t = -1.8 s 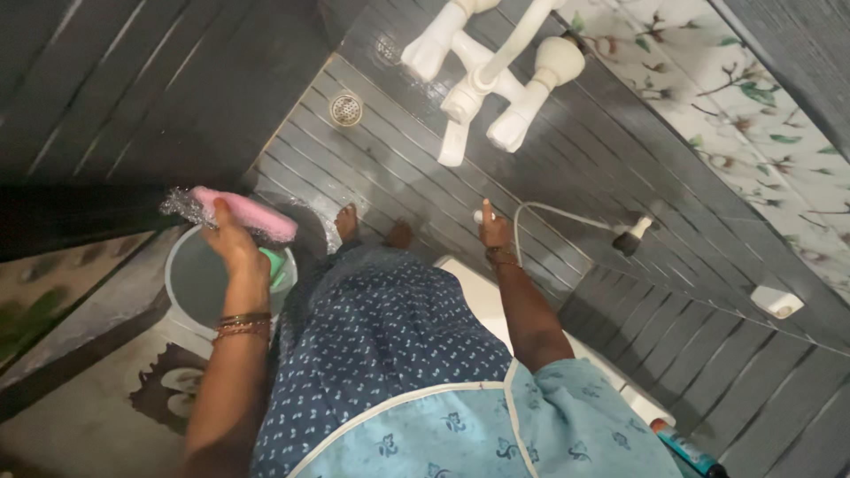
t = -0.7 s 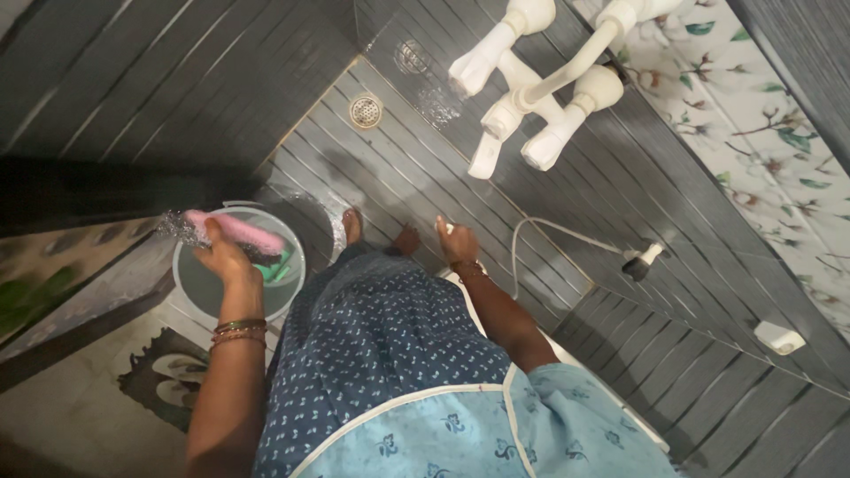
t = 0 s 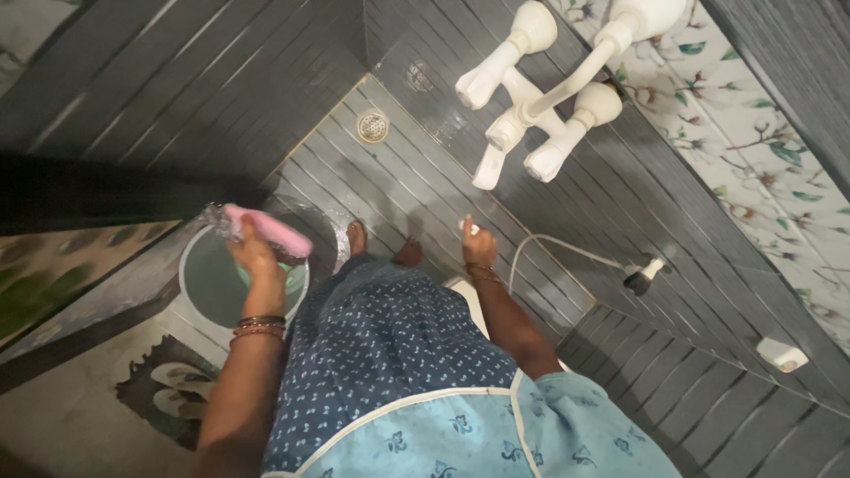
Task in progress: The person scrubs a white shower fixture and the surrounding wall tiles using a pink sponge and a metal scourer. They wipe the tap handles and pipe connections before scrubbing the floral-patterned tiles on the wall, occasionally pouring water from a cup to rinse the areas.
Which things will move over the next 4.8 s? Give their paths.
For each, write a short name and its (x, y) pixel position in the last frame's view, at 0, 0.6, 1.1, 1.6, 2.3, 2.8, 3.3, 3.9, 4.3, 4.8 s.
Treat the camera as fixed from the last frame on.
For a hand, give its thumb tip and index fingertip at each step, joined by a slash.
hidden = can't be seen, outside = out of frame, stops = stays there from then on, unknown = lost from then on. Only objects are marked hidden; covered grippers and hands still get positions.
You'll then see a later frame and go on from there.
pink sponge with metal scourer: (258, 230) (310, 221) (297, 227) (308, 209) (385, 177) (419, 167) (368, 167) (336, 191) (354, 185) (389, 153)
white handheld sprayer with hose: (470, 228) (480, 215) (474, 216) (466, 235) (486, 248) (669, 339) (820, 405) (802, 389) (803, 380) (832, 385)
left hand: (248, 215)/(239, 217) (301, 208)/(289, 209) (287, 213)/(273, 227) (300, 197)/(285, 210) (386, 160)/(376, 150) (423, 151)/(415, 143) (364, 154)/(359, 148) (338, 155)/(330, 152) (354, 162)/(345, 157) (395, 134)/(375, 117)
right hand: (468, 217)/(470, 225) (479, 205)/(480, 226) (477, 203)/(470, 222) (456, 225)/(463, 236) (480, 262)/(485, 239) (660, 344)/(671, 339) (817, 390)/(832, 398) (801, 375)/(816, 381) (787, 363)/(800, 370) (772, 339)/(773, 339)

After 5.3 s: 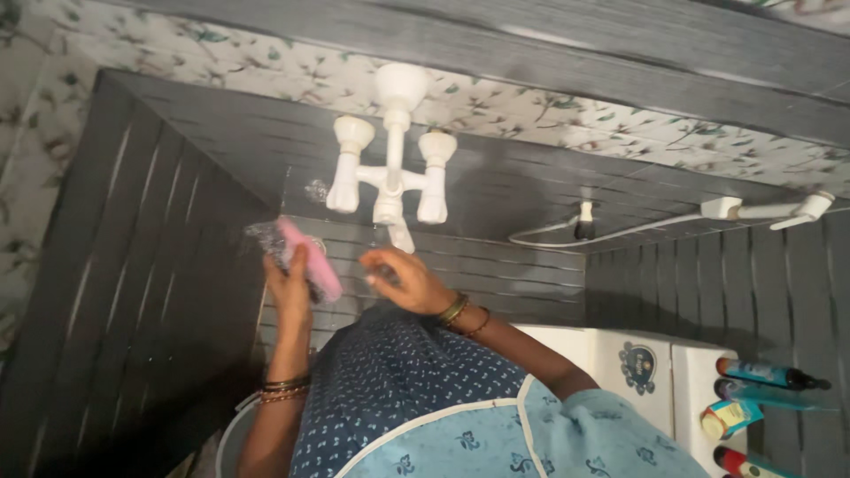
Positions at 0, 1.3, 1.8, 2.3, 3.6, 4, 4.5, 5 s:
pink sponge with metal scourer: (299, 258) (524, 256) (508, 250) (494, 258) (427, 164) (424, 176) (417, 166) (435, 181)
left hand: (302, 250)/(279, 240) (317, 292)/(321, 285) (371, 261)/(355, 249) (396, 246)/(386, 242) (376, 213)/(358, 199) (369, 205)/(352, 187) (371, 200)/(356, 182) (375, 199)/(358, 179)
right hand: (372, 280)/(366, 257) (527, 260)/(534, 238) (516, 255)/(515, 225) (503, 252)/(495, 230) (432, 174)/(425, 147) (417, 171)/(409, 159) (415, 164)/(407, 148) (411, 186)/(402, 169)

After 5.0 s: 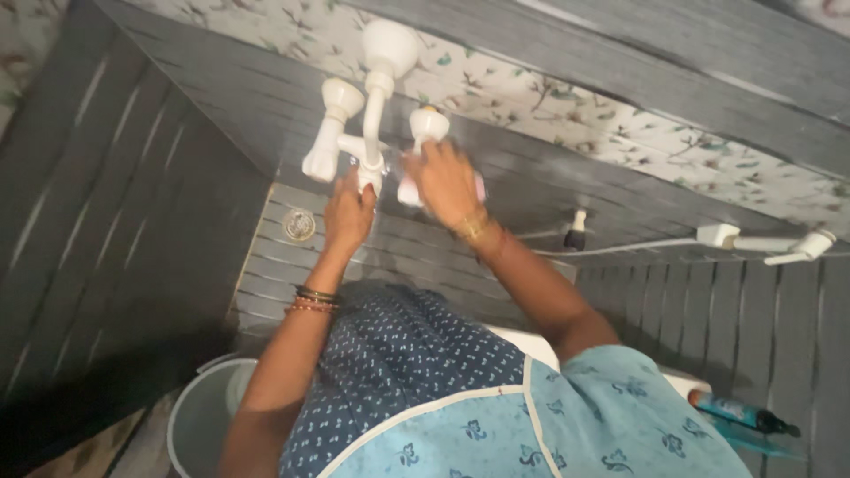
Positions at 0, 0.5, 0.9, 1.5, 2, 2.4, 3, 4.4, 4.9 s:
pink sponge with metal scourer: (438, 179) (429, 192) (420, 163) (420, 178) (416, 177) (417, 162) (411, 193) (449, 89) (425, 78)
left hand: (370, 187)/(355, 163) (368, 189)/(353, 162) (375, 191)/(359, 164) (380, 189)/(364, 174) (379, 185)/(364, 160) (380, 187)/(366, 163) (383, 193)/(366, 170) (388, 200)/(382, 159) (388, 198)/(381, 158)
right hand: (412, 180)/(405, 161) (405, 194)/(398, 174) (395, 160)/(391, 138) (398, 153)/(394, 139) (394, 157)/(390, 141) (399, 146)/(396, 134) (401, 166)/(398, 138) (443, 88)/(433, 64) (390, 97)/(381, 84)

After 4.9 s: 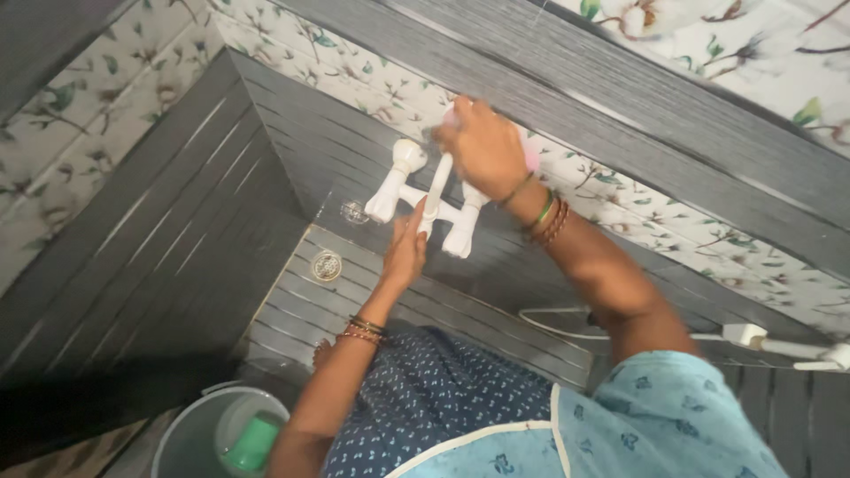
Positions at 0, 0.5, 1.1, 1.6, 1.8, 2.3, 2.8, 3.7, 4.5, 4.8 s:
pink sponge with metal scourer: (478, 138) (461, 131) (468, 145) (453, 228) (455, 232) (462, 246) (471, 256) (372, 146) (384, 147) (381, 162)
left hand: (422, 236)/(423, 199) (426, 236)/(425, 201) (427, 238)/(415, 210) (427, 237)/(418, 225) (426, 235)/(415, 220) (408, 254)/(385, 221) (399, 251)/(397, 237) (390, 172)/(374, 146) (392, 167)/(389, 148) (405, 191)/(414, 174)
right hand: (447, 148)/(440, 137) (447, 145)/(446, 130) (454, 161)/(447, 137) (430, 232)/(422, 213) (441, 225)/(434, 209) (450, 238)/(443, 226) (453, 247)/(443, 233) (431, 202)/(439, 176) (431, 188)/(433, 171) (427, 190)/(433, 174)

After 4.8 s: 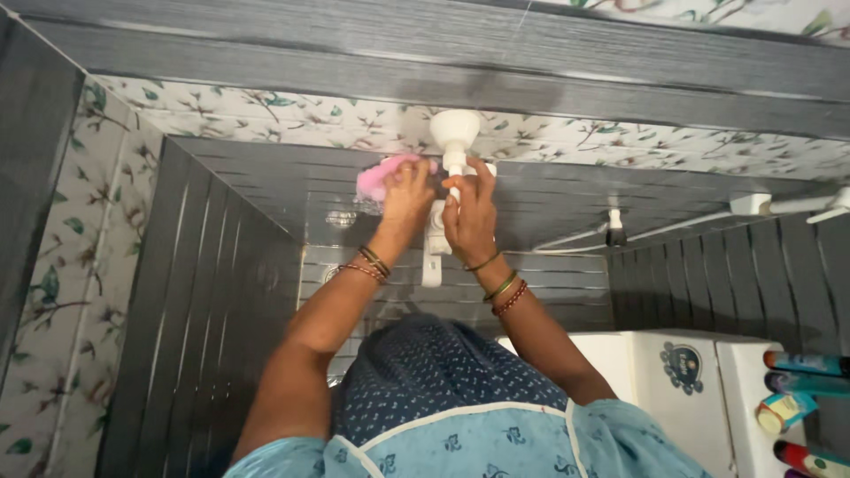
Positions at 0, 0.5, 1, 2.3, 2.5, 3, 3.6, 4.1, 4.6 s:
pink sponge with metal scourer: (382, 178) (384, 178) (373, 185) (367, 183) (365, 177) (362, 178) (375, 174) (373, 187) (380, 182)
left hand: (419, 196)/(420, 176) (409, 192)/(407, 164) (389, 187)/(382, 189) (380, 172)/(375, 173) (395, 171)/(384, 161) (384, 173)/(376, 175) (404, 183)/(399, 164) (411, 186)/(405, 170) (410, 187)/(405, 170)
right hand: (450, 198)/(449, 180) (450, 197)/(452, 178) (453, 195)/(453, 180) (456, 198)/(454, 183) (457, 197)/(457, 182) (459, 195)/(456, 180) (456, 192)/(455, 177) (462, 188)/(461, 173) (463, 186)/(461, 170)

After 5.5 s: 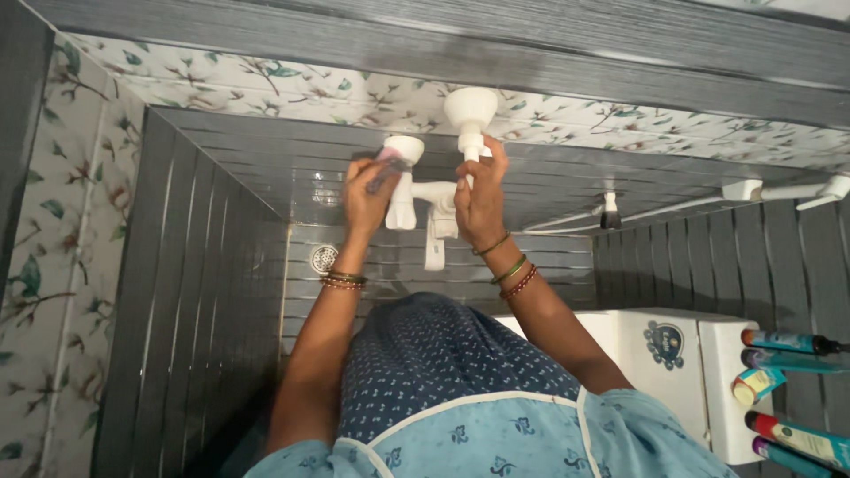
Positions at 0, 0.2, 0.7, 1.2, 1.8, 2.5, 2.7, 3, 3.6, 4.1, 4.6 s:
pink sponge with metal scourer: (382, 170) (368, 175) (364, 212) (374, 199) (390, 181) (375, 229) (414, 239) (424, 239) (425, 250) (425, 260) (431, 252)
left hand: (395, 174)/(385, 164) (425, 179)/(423, 162) (416, 215)/(418, 199) (431, 196)/(431, 198) (452, 191)/(448, 190) (369, 199)/(373, 200) (407, 203)/(420, 202) (421, 210)/(428, 205) (436, 230)/(430, 217) (418, 229)/(416, 232) (421, 213)/(421, 206)
right hand: (464, 180)/(463, 166) (464, 183)/(462, 169) (465, 181)/(462, 167) (465, 184)/(462, 171) (467, 180)/(467, 167) (467, 178)/(466, 165) (467, 177)/(465, 164) (470, 175)/(468, 164) (470, 176)/(466, 164) (459, 181)/(457, 168) (477, 244)/(478, 233)

